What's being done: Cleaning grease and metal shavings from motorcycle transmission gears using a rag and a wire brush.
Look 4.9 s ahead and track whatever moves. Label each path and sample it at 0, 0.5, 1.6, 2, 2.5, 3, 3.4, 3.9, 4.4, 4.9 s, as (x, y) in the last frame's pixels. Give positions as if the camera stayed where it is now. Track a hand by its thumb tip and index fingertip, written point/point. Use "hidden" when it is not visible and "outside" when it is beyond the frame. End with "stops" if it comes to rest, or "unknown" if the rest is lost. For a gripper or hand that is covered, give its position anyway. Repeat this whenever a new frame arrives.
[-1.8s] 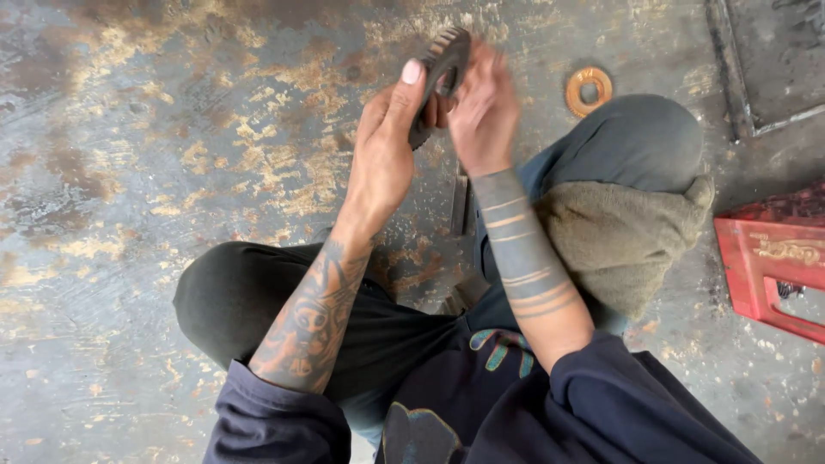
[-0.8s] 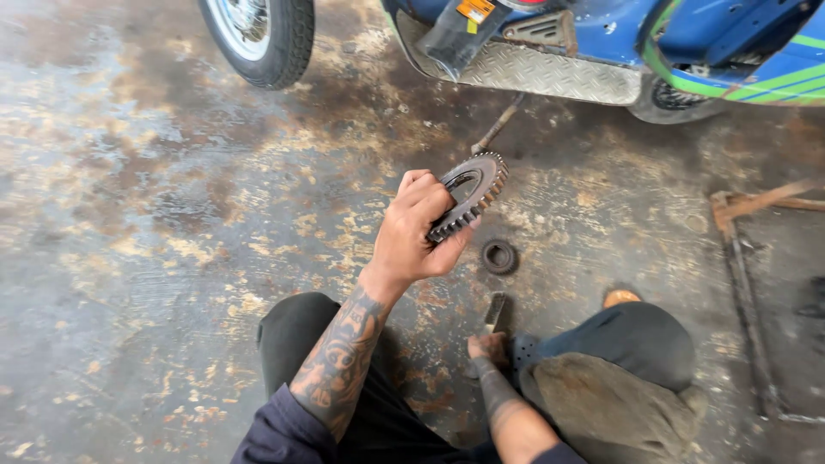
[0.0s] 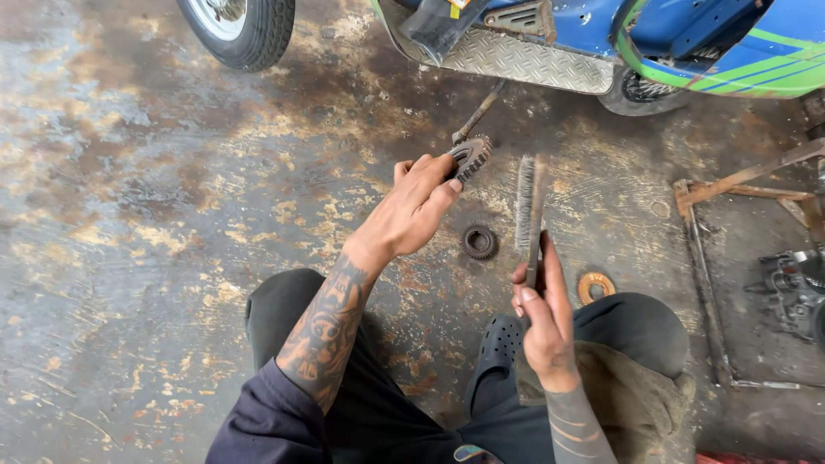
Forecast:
large steel gear: (464, 161) (481, 163) (423, 121) (478, 168) (467, 168) (319, 171) (395, 182) (462, 196) (470, 227) (421, 249)
wooden wire brush: (530, 222) (545, 209) (526, 237) (535, 135) (684, 152) outside (694, 328) outside (728, 163) (495, 195)
olive-brown rag: (619, 393) (619, 393) (619, 393) (619, 393) (619, 393) (619, 393) (604, 358) (698, 344) (640, 337) (640, 337)
left hand: (459, 186)/(457, 185) (482, 187)/(471, 191) (416, 159)/(432, 157) (479, 199)/(476, 197) (453, 222)/(459, 217) (255, 219)/(285, 219) (342, 177)/(380, 190) (421, 181)/(440, 206) (475, 264)/(470, 250) (433, 298)/(428, 273)
right hand: (528, 290)/(544, 233) (566, 268)/(567, 221) (532, 265)/(535, 227) (535, 209)/(546, 148) (637, 183)/(598, 146) outside/(801, 145) (624, 366)/(670, 339) (722, 285)/(751, 275) (590, 186)/(585, 205) (444, 227)/(456, 229)

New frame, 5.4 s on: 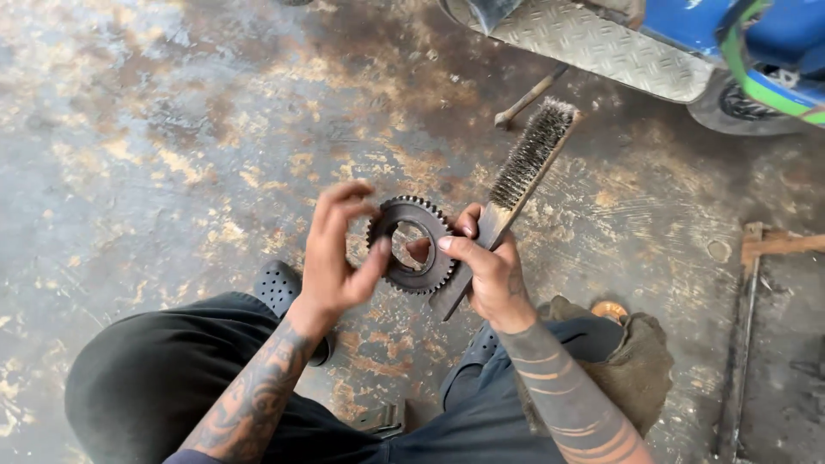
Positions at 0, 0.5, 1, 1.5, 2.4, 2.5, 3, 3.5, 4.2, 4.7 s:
large steel gear: (411, 245) (454, 232) (440, 186) (456, 212) (433, 193) (433, 193) (426, 171) (488, 205) (463, 197) (459, 180)
wooden wire brush: (508, 204) (558, 190) (554, 170) (513, 224) (579, 170) (590, 171) (534, 185) (587, 172) (537, 180) (536, 164)
left hand: (387, 237)/(382, 209) (422, 178)/(431, 205) (397, 133)/(414, 174) (420, 160)/(437, 185) (386, 139)/(405, 177) (385, 139)/(405, 170) (358, 125)/(390, 168) (438, 168)/(461, 200) (394, 153)/(456, 167) (386, 144)/(434, 154)
right hand: (430, 243)/(465, 237) (488, 218)/(514, 230) (567, 199)/(553, 176) (518, 167)/(520, 191) (589, 143)/(563, 177) (603, 145)/(566, 172) (486, 206)/(474, 179) (527, 194)/(520, 172) (505, 192)/(500, 173) (497, 186)/(494, 173)

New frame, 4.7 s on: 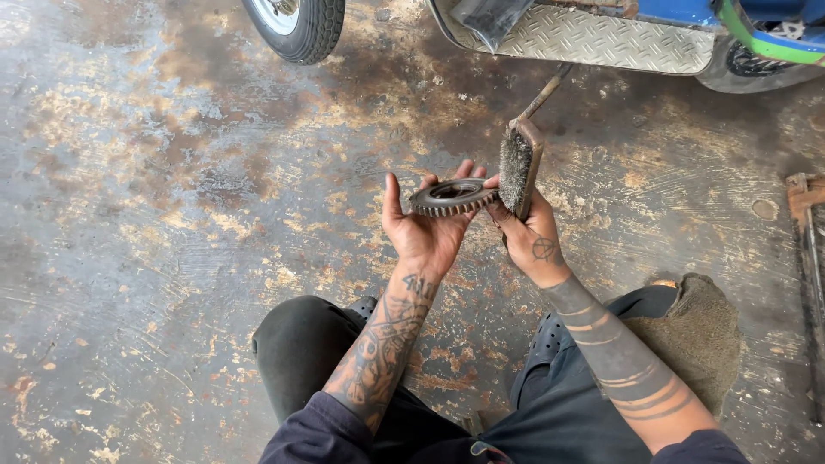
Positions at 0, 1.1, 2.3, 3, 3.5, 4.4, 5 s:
large steel gear: (454, 197) (437, 183) (392, 176) (397, 168) (385, 173) (412, 183) (417, 193)
wooden wire brush: hidden (527, 194) (473, 201) (470, 198) (435, 220) (573, 102) (467, 275)
left hand: (384, 175)/(429, 178) (403, 192)/(413, 147) (356, 192)/(361, 140) (362, 186)/(369, 144) (349, 194)/(352, 148) (380, 197)/(385, 153) (379, 216)/(387, 176)
right hand: (489, 197)/(484, 186) (512, 191)/(495, 202) (497, 201)/(487, 215) (476, 210)/(473, 213) (467, 222)/(466, 225) (537, 162)/(539, 158) (479, 294)/(481, 278)

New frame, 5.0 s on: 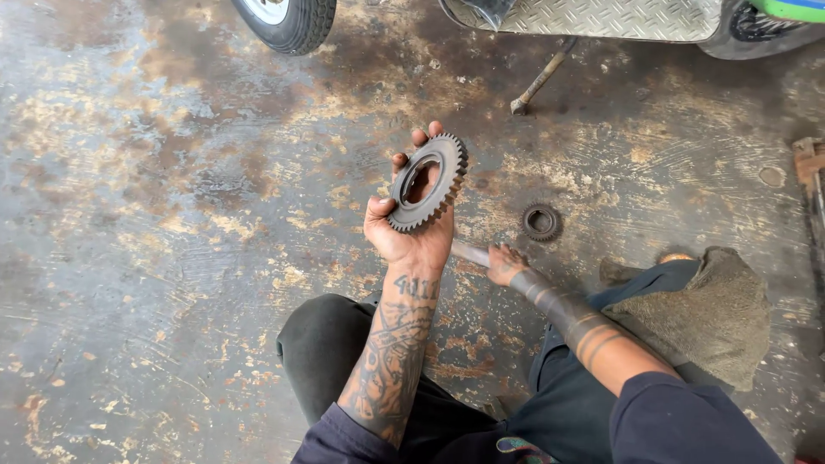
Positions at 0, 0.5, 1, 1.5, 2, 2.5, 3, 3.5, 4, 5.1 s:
large steel gear: (427, 182) (441, 192) (465, 195) (488, 276) (521, 304) (510, 301) (519, 303) (521, 302) (532, 302) (527, 298)
wooden wire brush: (480, 256) (489, 266) (523, 288) stops
olive-brown rag: (703, 316) (703, 316) (703, 316) (703, 316) (703, 316) (605, 298) (781, 354) (730, 382) (676, 383) (613, 387)
left hand: (388, 209)/(393, 164) (401, 212)/(406, 176) (425, 205)/(441, 170) (449, 252)/(476, 229) (502, 343)/(501, 267) (501, 318)/(507, 295) (507, 318)/(515, 299) (511, 315)/(524, 294) (540, 329)/(536, 275) (568, 386)/(576, 373)
right hand: (489, 267)/(491, 250) (494, 274)/(505, 264) (489, 225)/(492, 200) (529, 311)/(527, 287) (541, 305)/(540, 289) (574, 326)/(582, 319) outside outside (769, 385)/(781, 380) (632, 394)/(637, 388)

